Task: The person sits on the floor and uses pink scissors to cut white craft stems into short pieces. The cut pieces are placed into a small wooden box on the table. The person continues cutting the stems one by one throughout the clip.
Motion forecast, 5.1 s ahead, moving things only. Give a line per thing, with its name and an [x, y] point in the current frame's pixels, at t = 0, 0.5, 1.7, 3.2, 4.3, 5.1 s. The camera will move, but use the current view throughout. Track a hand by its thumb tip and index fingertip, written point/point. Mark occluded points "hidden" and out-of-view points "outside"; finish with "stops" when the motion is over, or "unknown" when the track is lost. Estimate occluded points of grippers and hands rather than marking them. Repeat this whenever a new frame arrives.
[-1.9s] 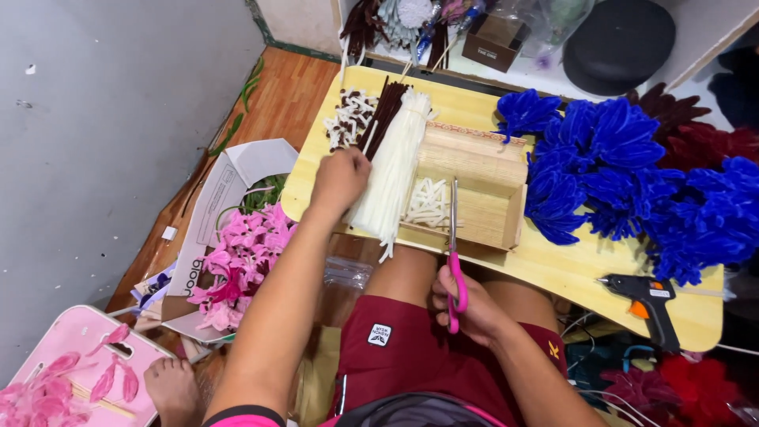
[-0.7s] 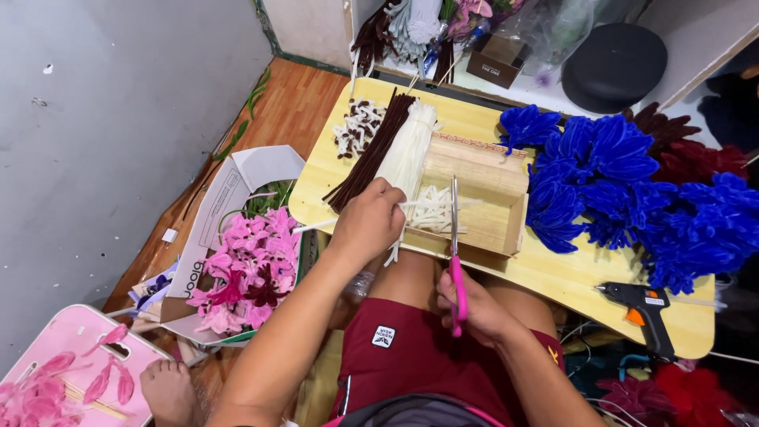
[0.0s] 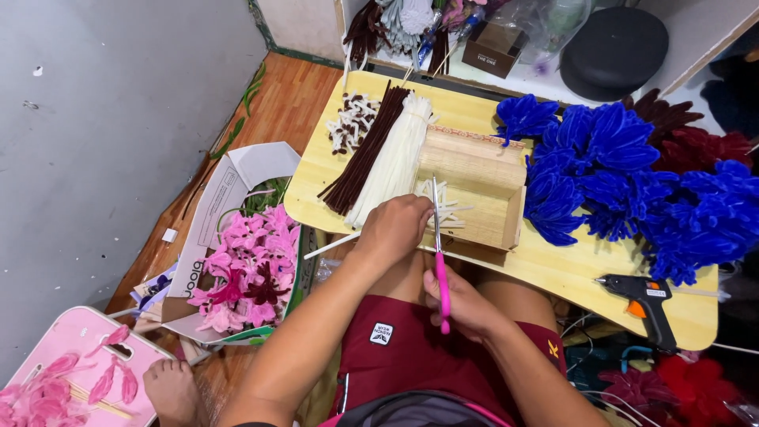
white craft stem: [379, 229] [373, 226] [385, 214] [427, 219] [428, 218] [436, 219]
left hand: [429, 214]/[423, 219] [418, 204]/[420, 201] [419, 210]/[421, 215] [422, 216]/[426, 228] stops

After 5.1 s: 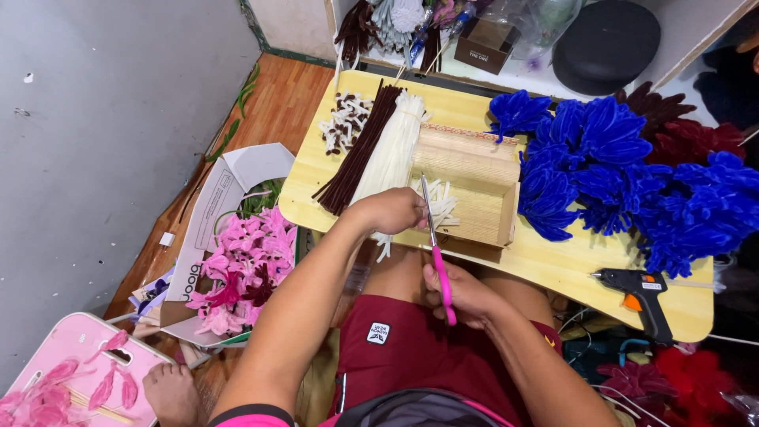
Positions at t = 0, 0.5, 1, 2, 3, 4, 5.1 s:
pink-handled scissors: [435, 250] [484, 250] [486, 247] [484, 250] [449, 263] [459, 255] [430, 238]
white craft stem: hidden hidden hidden hidden [406, 232] [426, 217] [369, 220]
white craft stem: hidden hidden hidden hidden [408, 214] [364, 205] [363, 195]
left hand: [420, 213]/[422, 227] [443, 197]/[448, 192] [436, 220]/[439, 208] [398, 174]/[388, 184] [390, 249]/[390, 252] [393, 181]/[385, 176] [417, 204]/[418, 206]
right hand: [421, 263]/[422, 278] [472, 254]/[466, 274] [477, 252]/[470, 273] [473, 256]/[469, 276] [433, 286]/[447, 295] [443, 271]/[454, 287] [417, 246]/[414, 260]

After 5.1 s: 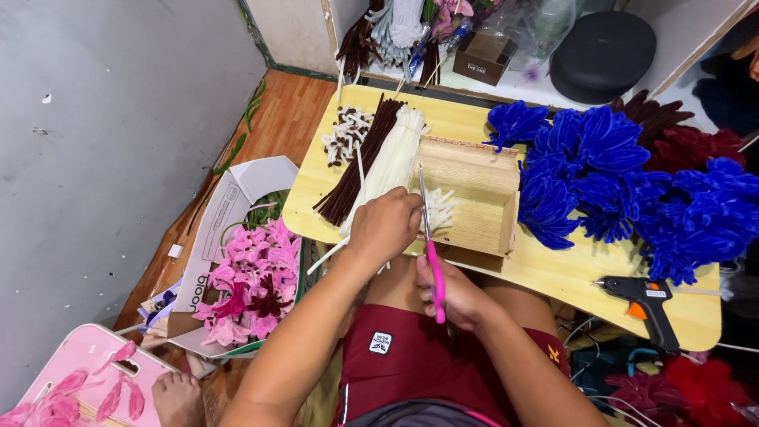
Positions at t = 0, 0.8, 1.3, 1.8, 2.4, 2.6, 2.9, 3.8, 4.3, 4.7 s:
pink-handled scissors: [431, 246] [429, 260] [430, 254] [432, 252] [447, 253] [433, 258] [432, 257] [446, 256] [439, 254] [502, 260]
white craft stem: [370, 229] [360, 236] [385, 231] [380, 230] [398, 225] [421, 218] [426, 218] [425, 218] [430, 219] hidden
left hand: [417, 213]/[418, 214] [407, 214]/[410, 217] [415, 217]/[415, 225] [409, 217]/[412, 226] [405, 218]/[414, 228] [409, 221]/[418, 234] [417, 221]/[419, 236] [413, 221]/[418, 235] [423, 214]/[424, 234] [426, 204]/[443, 195]
right hand: [418, 254]/[416, 268] [415, 278]/[415, 289] [415, 267]/[411, 276] [417, 263]/[417, 277] [428, 268]/[433, 283] [417, 273]/[419, 284] [418, 272]/[421, 287] [431, 270]/[431, 281] [424, 267]/[425, 284] [490, 270]/[480, 285]

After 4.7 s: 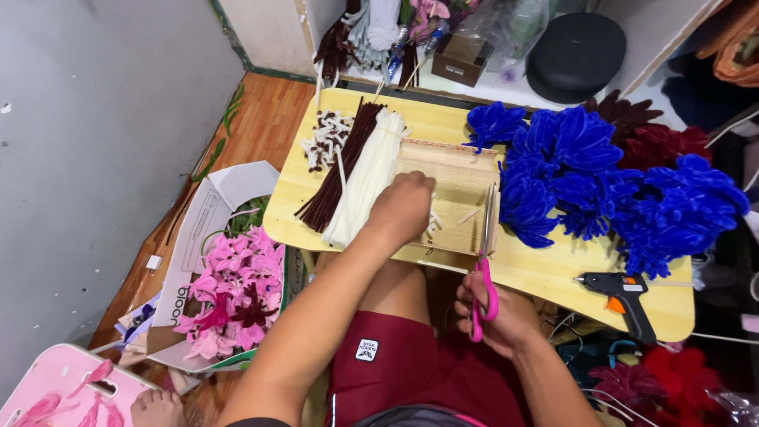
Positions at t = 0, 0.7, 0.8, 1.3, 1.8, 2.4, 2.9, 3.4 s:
pink-handled scissors: [484, 262] [478, 267] [475, 267] [452, 270] [430, 263] [420, 264] [411, 255] [434, 257]
white craft stem: [344, 202] [344, 202] [344, 202] [341, 210] [345, 227] [345, 233] [340, 234] [347, 233]
left hand: [407, 208]/[424, 198] [403, 194]/[404, 196] [361, 168]/[366, 175] [335, 183]/[333, 171] [372, 222]/[379, 213] [403, 229]/[404, 228] [394, 221]/[397, 222] [391, 219]/[396, 225]
right hand: [473, 272]/[464, 287] [463, 282]/[471, 298] [461, 281]/[464, 295] [441, 285]/[446, 299] [416, 287]/[429, 298] [407, 280]/[413, 294] [398, 267]/[400, 287] [419, 276]/[421, 287]

